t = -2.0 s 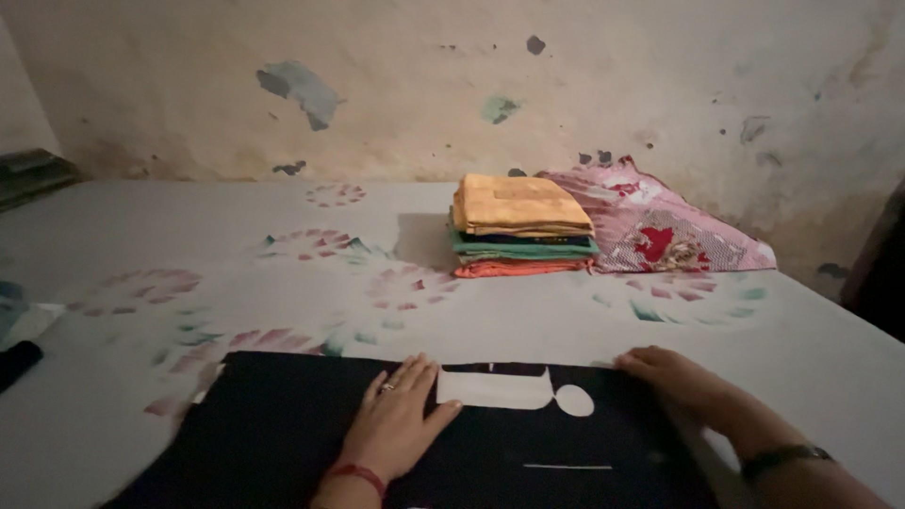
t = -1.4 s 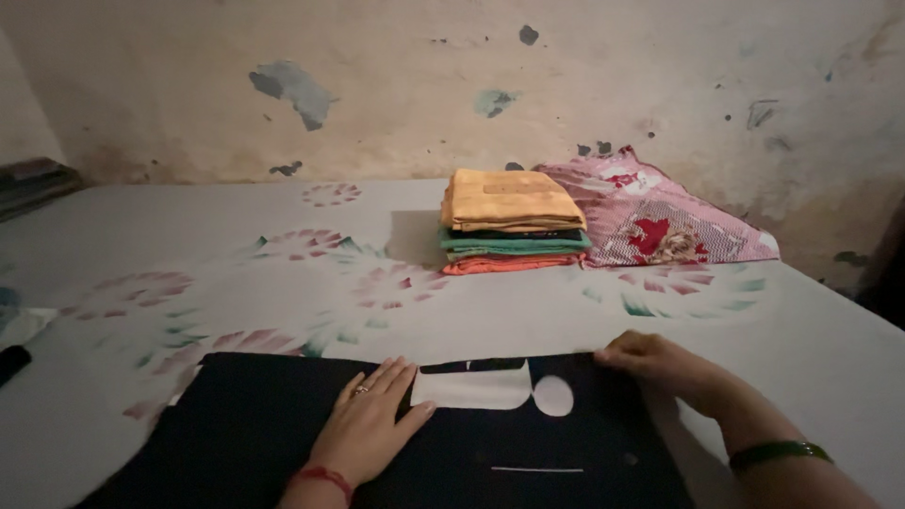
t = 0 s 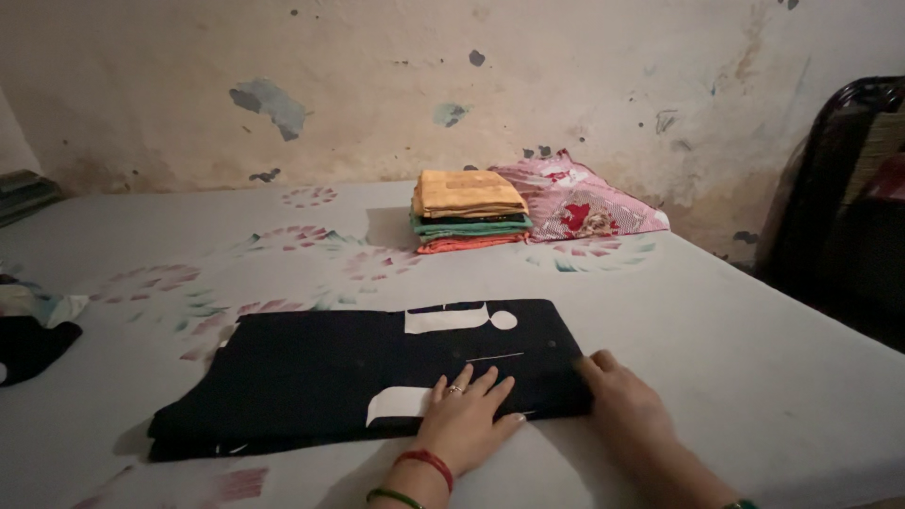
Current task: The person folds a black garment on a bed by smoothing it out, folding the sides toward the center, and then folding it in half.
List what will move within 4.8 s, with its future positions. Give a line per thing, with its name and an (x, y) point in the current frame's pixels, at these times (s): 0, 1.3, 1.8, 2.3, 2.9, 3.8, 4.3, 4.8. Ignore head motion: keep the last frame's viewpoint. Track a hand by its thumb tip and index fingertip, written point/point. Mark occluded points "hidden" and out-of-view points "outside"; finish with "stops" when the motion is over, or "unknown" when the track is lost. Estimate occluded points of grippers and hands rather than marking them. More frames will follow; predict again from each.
black top with white patches: (375, 379) (394, 369) (394, 369) (394, 369) (394, 369) (391, 315) (335, 367) (314, 370)
left hand: (521, 419)/(508, 380) (469, 368)/(468, 378) (333, 384)/(302, 352) (402, 340)/(380, 327) (390, 292)/(369, 286) (357, 296)/(368, 301) (245, 380)/(239, 339) (220, 405)/(211, 385)
right hand: (600, 399)/(583, 370) (591, 377)/(574, 367) (505, 352)/(514, 328) (517, 359)/(503, 345) (538, 330)/(567, 308) (416, 195)/(415, 208) (411, 296)/(419, 314) (388, 343)/(402, 365)

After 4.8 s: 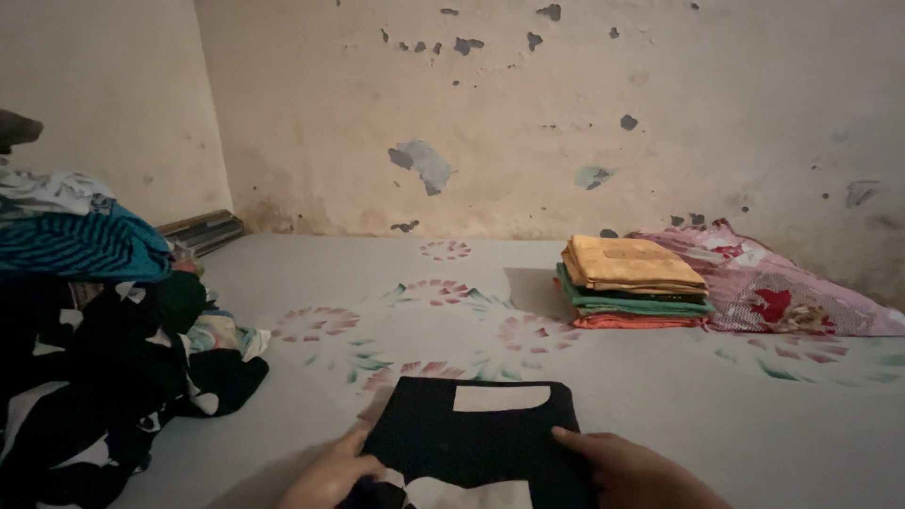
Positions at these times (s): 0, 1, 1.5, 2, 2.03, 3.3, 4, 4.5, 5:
black top with white patches: (478, 450) (632, 354) (548, 461) (558, 462) (558, 462) (558, 462) (558, 462) (562, 480) (557, 489)
left hand: (380, 467)/(366, 438) (461, 424)/(449, 406) (388, 421)/(383, 411) outside/(489, 454) (526, 505)/(494, 452) (584, 494)/(569, 450) (602, 480)/(563, 436) outside/(565, 471) (444, 483)/(412, 455)
right hand: (562, 435)/(572, 463) (602, 354)/(606, 346) (518, 421)/(504, 412) (649, 445)/(639, 429) (644, 442)/(633, 427) (570, 426)/(565, 405) (676, 461)/(659, 424) (686, 493)/(680, 490) (636, 446)/(655, 467)

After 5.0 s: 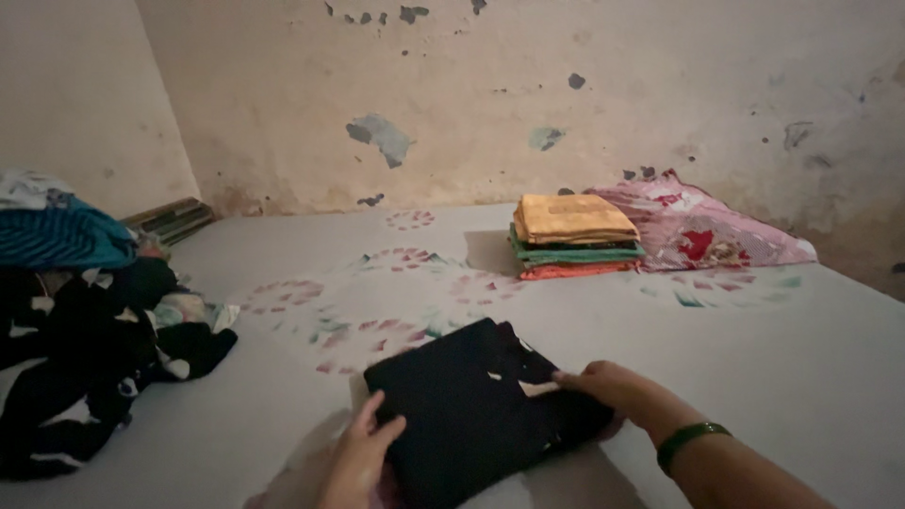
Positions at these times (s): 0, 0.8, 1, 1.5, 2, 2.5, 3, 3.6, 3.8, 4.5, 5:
black top with white patches: (484, 407) (581, 259) (588, 235) (574, 208) (586, 205) stops
black pants with white pattern: (82, 365) (82, 365) (82, 365) (82, 365) (82, 365) (82, 365) (82, 365) (86, 361) (122, 363) (544, 293) (636, 365)
left hand: (398, 418)/(372, 400) (522, 283)/(516, 236) (535, 252)/(532, 213) (530, 217)/(520, 193) (510, 287)/(496, 287) (519, 423)/(505, 404) (318, 449)/(308, 419) (186, 440)/(148, 414) (275, 365)/(247, 351) (441, 316)/(438, 317) (472, 344)/(416, 318)
right hand: (559, 372)/(580, 389) (648, 268)/(645, 241) (649, 245)/(652, 223) (627, 220)/(629, 210) (669, 290)/(672, 284) (570, 387)/(562, 379) (383, 430)/(377, 424) (290, 437)/(298, 430) (283, 447)/(288, 438) (416, 422)/(402, 412) (667, 360)/(646, 344)

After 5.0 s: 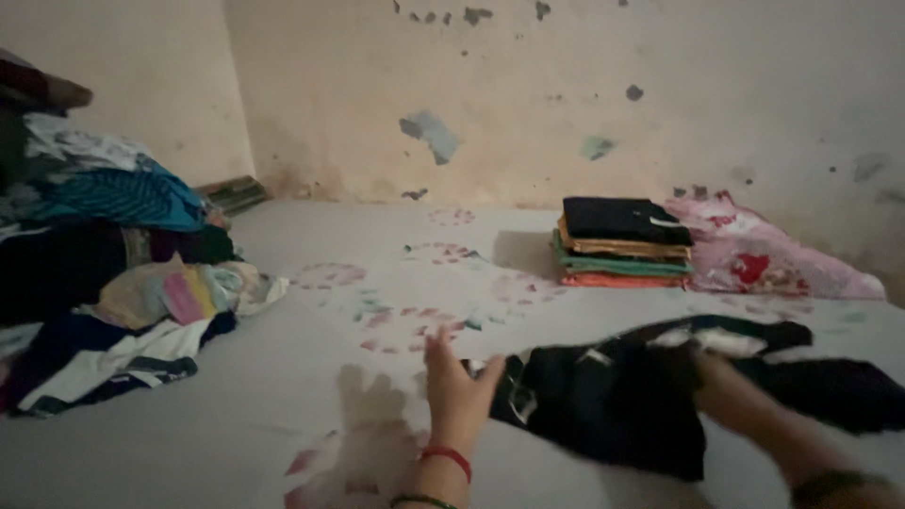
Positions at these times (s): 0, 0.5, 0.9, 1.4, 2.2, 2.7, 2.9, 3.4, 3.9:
black pants with white pattern: (665, 389) (673, 388) (627, 381) (615, 385) (588, 380) (605, 382) (615, 364) (591, 297) (566, 352)
left hand: (499, 351)/(444, 320) (611, 471)/(608, 437) (431, 374)/(427, 367) (510, 405)/(508, 388) (403, 356)/(391, 347) (535, 398)/(528, 379) (506, 366)/(500, 350) (448, 313)/(459, 287) (378, 368)/(388, 353)
right hand: (697, 387)/(675, 369) (715, 384)/(701, 392) (674, 408)/(677, 409) (714, 394)/(722, 356) (777, 396)/(776, 388) (757, 439)/(761, 425) (751, 391)/(754, 376) (777, 322)/(786, 316) (837, 430)/(837, 394)

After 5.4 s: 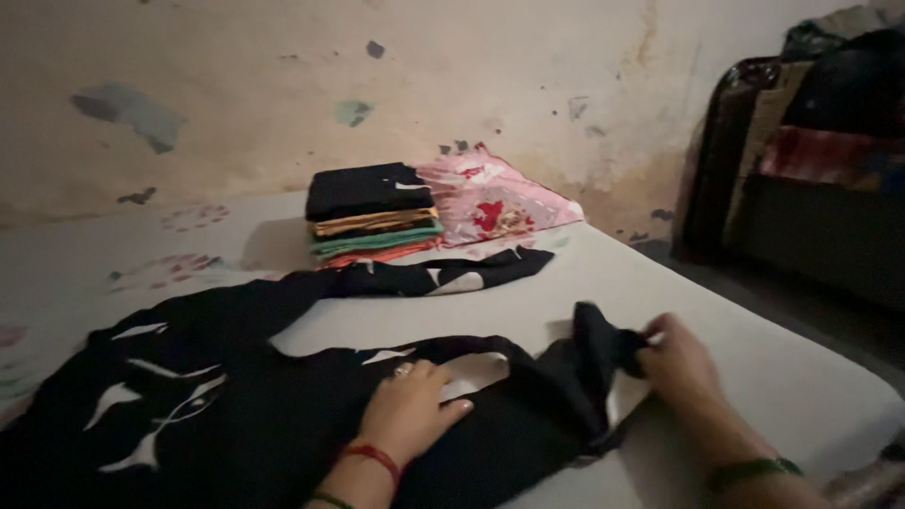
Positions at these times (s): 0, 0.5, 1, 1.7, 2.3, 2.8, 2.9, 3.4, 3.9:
black pants with white pattern: (283, 389) (318, 396) (333, 382) (317, 390) (323, 414) (313, 412) (312, 415) (283, 420) (284, 429)
left hand: (466, 406)/(448, 386) (432, 359)/(444, 342) (436, 354)/(425, 338) (552, 476)/(526, 430) outside outside outside outside outside
right hand: (647, 355)/(651, 336) (668, 313)/(660, 311) (638, 327)/(649, 308) (687, 354)/(701, 322) outside outside outside outside outside/(428, 450)

